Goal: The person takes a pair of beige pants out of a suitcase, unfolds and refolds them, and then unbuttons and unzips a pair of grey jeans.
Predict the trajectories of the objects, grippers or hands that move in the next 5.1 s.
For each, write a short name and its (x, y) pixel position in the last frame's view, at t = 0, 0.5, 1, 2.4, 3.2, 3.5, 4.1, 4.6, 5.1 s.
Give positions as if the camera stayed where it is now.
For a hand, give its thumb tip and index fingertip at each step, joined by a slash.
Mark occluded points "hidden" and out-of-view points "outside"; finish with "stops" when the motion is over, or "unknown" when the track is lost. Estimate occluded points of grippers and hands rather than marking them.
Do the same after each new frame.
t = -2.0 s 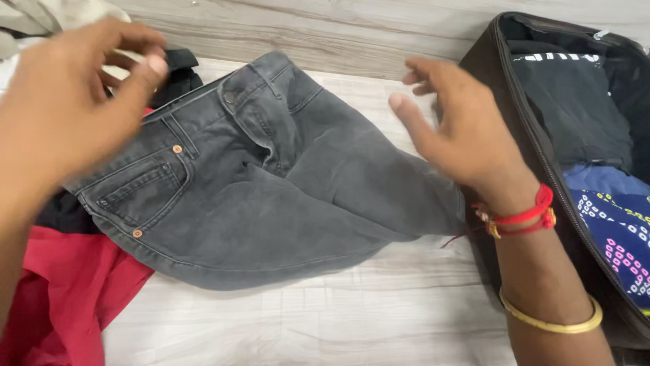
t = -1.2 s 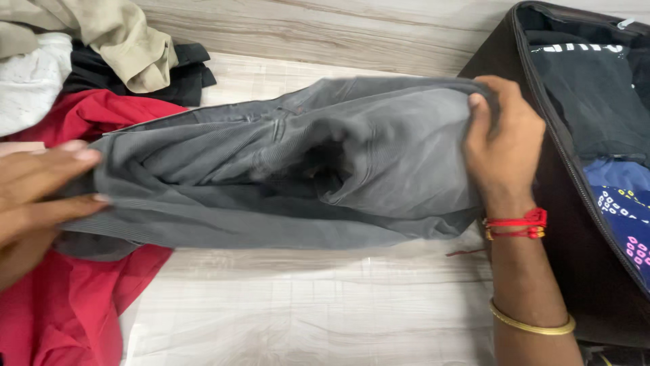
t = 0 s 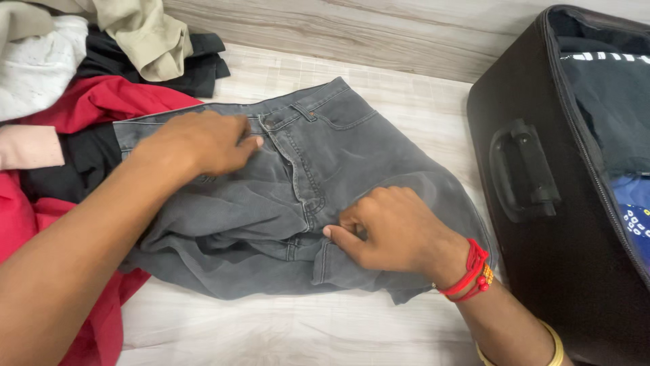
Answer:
grey jeans: (303, 198) (329, 205) (327, 206) (323, 205) stops
left hand: (265, 148)/(250, 135) (327, 169)/(321, 115) (314, 132)/(320, 116) (327, 122)/(322, 118) (322, 119)/(325, 120) (325, 123)/(325, 123) (319, 125)/(317, 127) (320, 124)/(316, 129) (324, 128)/(328, 128)
right hand: (333, 232)/(365, 244) (344, 154)/(341, 148) (323, 147)/(332, 118) (337, 118)/(336, 118) (341, 121)/(335, 105) (340, 120)/(343, 112) (332, 123)/(334, 117) (327, 134)/(330, 119) (342, 122)/(344, 116)

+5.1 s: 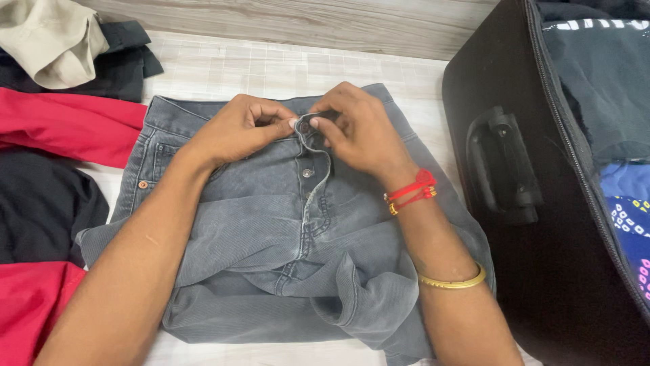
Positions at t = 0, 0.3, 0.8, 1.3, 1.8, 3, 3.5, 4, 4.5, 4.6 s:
right hand: (315, 122)/(317, 114) (315, 126)/(323, 122) (311, 119)/(318, 119) (317, 125)/(312, 111) (308, 113)/(304, 108) (326, 147)/(321, 131) (318, 137)/(313, 127) (317, 137)/(313, 132) (300, 142)/(323, 129) (304, 143)/(319, 122)

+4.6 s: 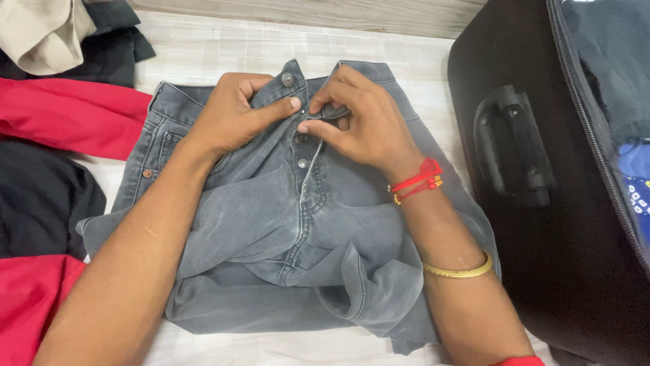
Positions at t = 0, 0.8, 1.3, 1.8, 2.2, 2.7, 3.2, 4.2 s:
left hand: (297, 106)/(296, 105) (296, 104)/(296, 98) (294, 102)/(296, 100) (295, 122)/(296, 111) (295, 123)/(296, 113) (296, 125)/(296, 120) (291, 111)/(294, 101) (311, 128)/(305, 110)
right hand: (301, 130)/(317, 109) (313, 113)/(314, 96) (289, 131)/(323, 109) (306, 126)/(314, 126) (311, 129)/(318, 130) (311, 133)/(318, 127) (318, 111)/(326, 113) (323, 93)/(335, 92)

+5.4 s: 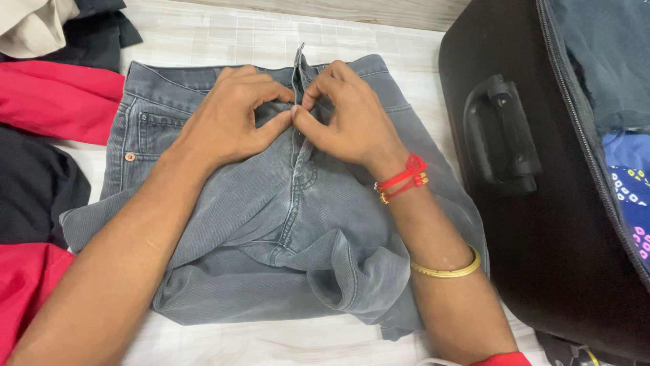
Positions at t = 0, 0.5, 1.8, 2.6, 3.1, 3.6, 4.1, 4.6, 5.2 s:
left hand: (288, 120)/(288, 102) (291, 117)/(293, 105) (304, 136)/(300, 115) (300, 136)/(296, 118) (296, 133)/(299, 118) (292, 115)/(293, 99) (268, 96)/(282, 90) (268, 108)/(285, 106) (267, 103)/(280, 105)
right hand: (297, 117)/(311, 108) (309, 117)/(314, 115) (313, 123)/(313, 120) (310, 131)/(312, 116) (311, 121)/(323, 118) (311, 109)/(316, 109) (305, 131)/(302, 130) (294, 133)/(299, 117) (301, 119)/(297, 102)

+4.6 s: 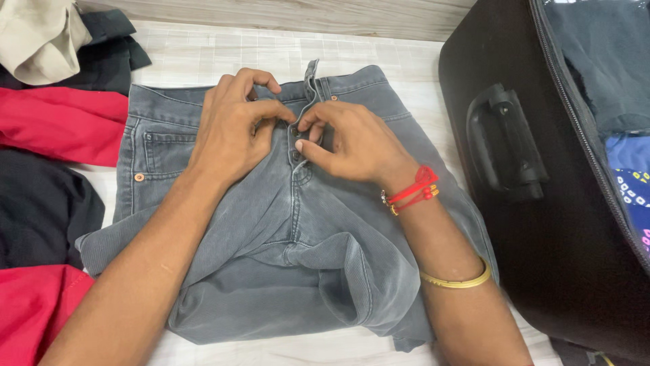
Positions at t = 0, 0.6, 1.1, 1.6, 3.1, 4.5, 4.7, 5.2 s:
left hand: (274, 123)/(291, 121) (274, 119)/(286, 120) (288, 144)/(293, 126) (293, 146)/(289, 130) (282, 154)/(295, 141) (286, 166)/(287, 154) (285, 166)/(286, 156) (285, 154)/(286, 141)
right hand: (301, 147)/(305, 130) (307, 133)/(302, 116) (309, 131)/(310, 118) (308, 130)/(308, 118) (306, 141)/(314, 145) (307, 145)/(302, 141) (308, 144)/(303, 138) (307, 135)/(300, 121)

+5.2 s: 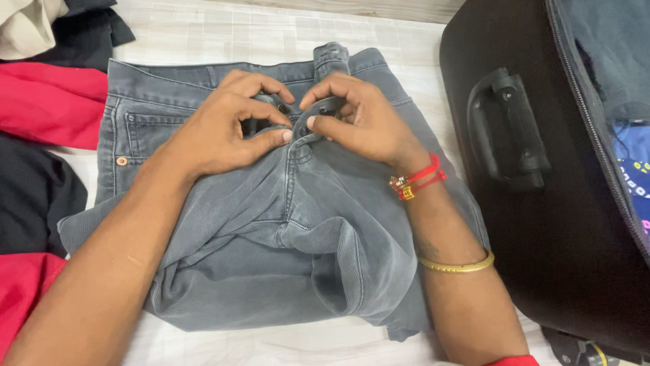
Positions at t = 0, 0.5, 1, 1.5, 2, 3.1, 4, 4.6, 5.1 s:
grey jeans: (283, 192) (288, 191) (293, 207) (269, 217) (251, 179) (287, 145) (286, 169) (275, 142) (285, 140)
left hand: (289, 142)/(290, 130) (267, 126)/(261, 77) (201, 131)/(167, 95) (94, 162)/(68, 144) (194, 280)/(190, 253) (268, 136)/(257, 58) (279, 107)/(283, 78) (345, 176)/(343, 138) (319, 170)/(319, 145)
right hand: (312, 124)/(304, 109) (330, 143)/(336, 134) (391, 336)/(388, 203) (388, 328)/(357, 239) (368, 131)/(352, 76) (367, 209)/(371, 140) (371, 143)/(377, 97) (404, 128)/(419, 104) (345, 211)/(343, 202)

